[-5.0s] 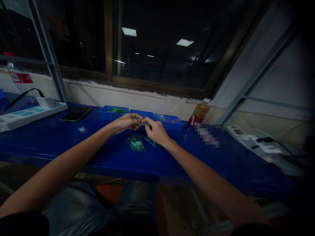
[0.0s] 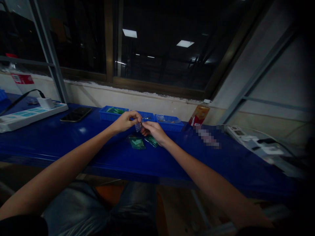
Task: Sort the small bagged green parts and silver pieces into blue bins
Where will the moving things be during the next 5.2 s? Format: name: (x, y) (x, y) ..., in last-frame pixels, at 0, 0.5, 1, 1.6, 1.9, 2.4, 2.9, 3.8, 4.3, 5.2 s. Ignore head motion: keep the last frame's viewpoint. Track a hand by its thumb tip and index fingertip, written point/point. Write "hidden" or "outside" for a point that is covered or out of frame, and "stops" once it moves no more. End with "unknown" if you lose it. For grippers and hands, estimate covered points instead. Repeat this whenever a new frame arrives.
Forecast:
clear bag of silver pieces: (139, 126) (142, 122) stops
left hand: (140, 121)/(139, 122) (139, 114)/(142, 120) (142, 124)/(141, 125) (140, 123)/(140, 123) (140, 118)/(139, 123) (140, 126)/(142, 126) (136, 125)/(141, 126) (140, 121)/(140, 122) (145, 121)/(144, 128) (141, 124)/(141, 123)
right hand: (142, 124)/(142, 129) (145, 123)/(142, 125) (145, 123)/(144, 124) (146, 122)/(145, 125) (151, 122)/(150, 125) (146, 126)/(145, 128) (146, 125)/(146, 128) (146, 123)/(146, 125) (147, 126)/(144, 125) (144, 123)/(144, 125)

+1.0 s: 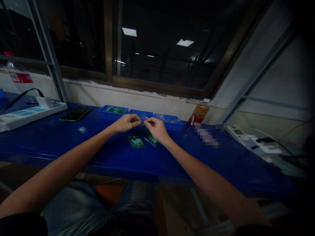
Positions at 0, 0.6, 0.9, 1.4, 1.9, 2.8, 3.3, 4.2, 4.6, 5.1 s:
right hand: (145, 122)/(144, 123) (145, 121)/(144, 124) (150, 121)/(149, 124) (146, 126)/(145, 127) (146, 124)/(145, 127) (146, 122)/(145, 125) (147, 125)/(143, 124) (144, 123)/(143, 124) (149, 124)/(145, 123) (149, 116)/(149, 117)

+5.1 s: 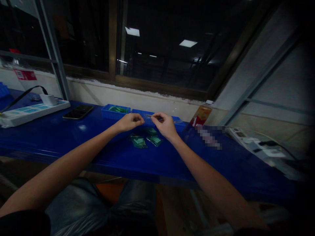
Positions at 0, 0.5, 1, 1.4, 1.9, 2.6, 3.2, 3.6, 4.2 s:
small bag of green parts: (139, 142) (139, 138) (143, 126) (142, 122) (143, 117) (149, 113) (141, 117) (146, 119) (145, 113)
clear bag of silver pieces: (150, 118) (164, 118) hidden hidden hidden hidden hidden hidden hidden
clear bag of silver pieces: (133, 136) (133, 136) (133, 136) (133, 136) (133, 136) (136, 132) (137, 128) stops
left hand: (144, 122)/(144, 123) (139, 137)/(139, 133) (143, 124)/(142, 121) (141, 116)/(140, 117) (139, 116)/(139, 112) (136, 133)/(136, 131) (140, 114)/(142, 117) (143, 122)/(146, 122) (140, 118)/(141, 116)
right hand: (152, 116)/(152, 117) (166, 115)/(167, 114) (145, 125)/(147, 128) (152, 118)/(152, 121) (145, 123)/(145, 125) (150, 116)/(150, 118) (147, 121)/(141, 117) (149, 116)/(149, 124) (149, 121)/(146, 120)

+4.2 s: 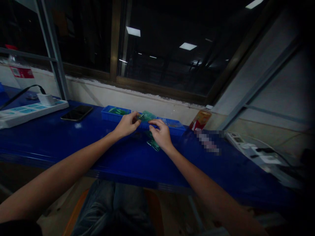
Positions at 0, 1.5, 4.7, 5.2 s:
small bag of green parts: (146, 117) (110, 107) hidden hidden
clear bag of silver pieces: (138, 133) (138, 133) (139, 135) (143, 129)
left hand: (141, 122)/(142, 120) (114, 107)/(110, 106) unknown
right hand: (150, 125)/(147, 124) (136, 136)/(134, 128) (139, 132)/(139, 133) (141, 129)/(141, 129)

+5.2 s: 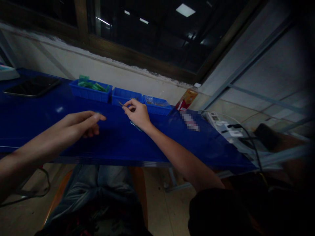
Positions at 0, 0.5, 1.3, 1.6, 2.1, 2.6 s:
small bag of green parts: hidden (136, 115) (136, 115) (131, 114) (134, 105) (130, 101)
clear bag of silver pieces: (122, 105) (129, 98) (152, 100) hidden hidden hidden
left hand: (98, 115)/(101, 119) (126, 98)/(129, 97) (136, 111)/(130, 110) (126, 112)/(127, 109) (131, 99)/(129, 107) (127, 102)/(131, 95)
right hand: (123, 107)/(124, 107) (130, 98)/(130, 103) (156, 95)/(158, 90) (131, 109)/(133, 106) (135, 108)/(134, 104) (133, 97)/(131, 103)

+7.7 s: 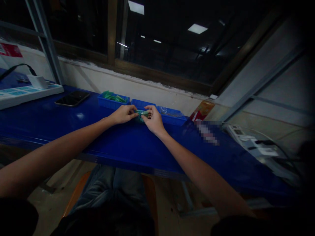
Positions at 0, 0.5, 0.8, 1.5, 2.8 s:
small bag of green parts: (143, 115) (144, 112) (138, 113) (142, 111) (142, 105)
left hand: (138, 114)/(138, 112) (135, 106)/(136, 111) (137, 109)/(135, 111) (136, 112)/(137, 114) (138, 110)/(137, 110)
right hand: (142, 115)/(144, 108) (144, 114)/(145, 114) (143, 118)/(140, 115) (145, 113)/(144, 113) (144, 110)/(141, 111)

